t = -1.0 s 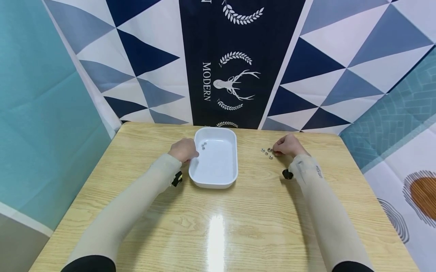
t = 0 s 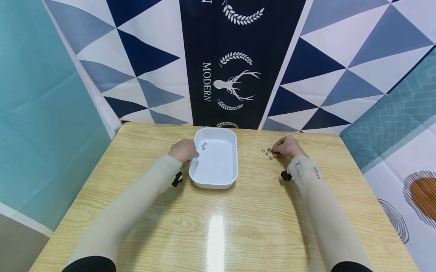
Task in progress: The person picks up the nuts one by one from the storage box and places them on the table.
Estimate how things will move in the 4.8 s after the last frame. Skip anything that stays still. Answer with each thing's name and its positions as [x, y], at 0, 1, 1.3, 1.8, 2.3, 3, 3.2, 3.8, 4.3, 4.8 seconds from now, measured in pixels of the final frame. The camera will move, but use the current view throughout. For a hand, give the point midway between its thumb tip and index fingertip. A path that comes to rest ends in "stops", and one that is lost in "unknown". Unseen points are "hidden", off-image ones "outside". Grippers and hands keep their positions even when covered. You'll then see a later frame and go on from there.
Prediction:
right hand: [281, 149] [269, 132] [257, 128] [239, 127] [223, 132] [216, 144] [215, 145] [212, 149] stops

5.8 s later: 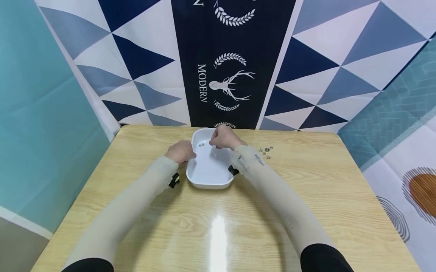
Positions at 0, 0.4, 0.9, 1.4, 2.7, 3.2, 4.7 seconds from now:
small metal nut: [211, 144] [220, 139] [239, 134] [256, 140] [260, 147] hidden [259, 145]
right hand: [219, 144] [228, 139] [247, 133] [264, 140] [267, 146] [265, 139] [212, 138]

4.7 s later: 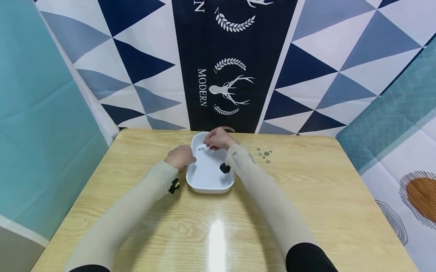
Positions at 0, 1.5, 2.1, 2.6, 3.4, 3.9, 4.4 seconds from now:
small metal nut: [202, 149] [202, 150] [204, 149] [209, 145] [242, 135] [261, 143] [261, 148]
right hand: [212, 142] [211, 151] [212, 149] [216, 146] [250, 135] [272, 144] [270, 147]

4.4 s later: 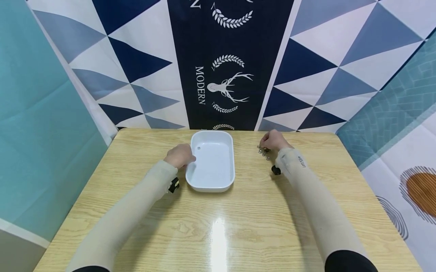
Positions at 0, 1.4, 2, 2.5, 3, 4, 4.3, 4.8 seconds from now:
right hand: [269, 145] [251, 127] [230, 126] [211, 135] [207, 146] [206, 149] stops

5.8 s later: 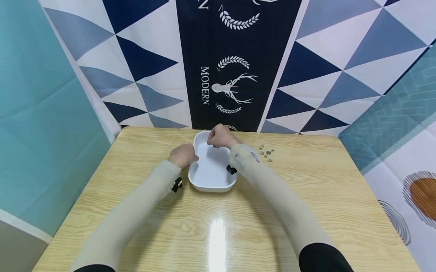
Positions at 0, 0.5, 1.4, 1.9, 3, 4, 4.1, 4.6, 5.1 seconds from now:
small metal nut: [208, 143] [222, 135] [262, 130] [270, 137] [267, 147] hidden hidden hidden [268, 146]
right hand: [216, 143] [230, 134] [271, 129] [279, 138] [275, 146] [272, 138] [272, 139] [260, 146] [246, 160]

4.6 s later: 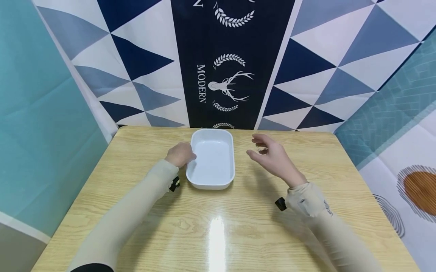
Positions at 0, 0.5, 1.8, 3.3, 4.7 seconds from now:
white plastic storage box: [211, 159] [211, 159] [211, 158] [182, 146] [177, 146]
left hand: [198, 157] [198, 157] [195, 161] [168, 143] [162, 144]
right hand: [257, 143] [243, 158] [239, 164] [207, 153] [199, 154]

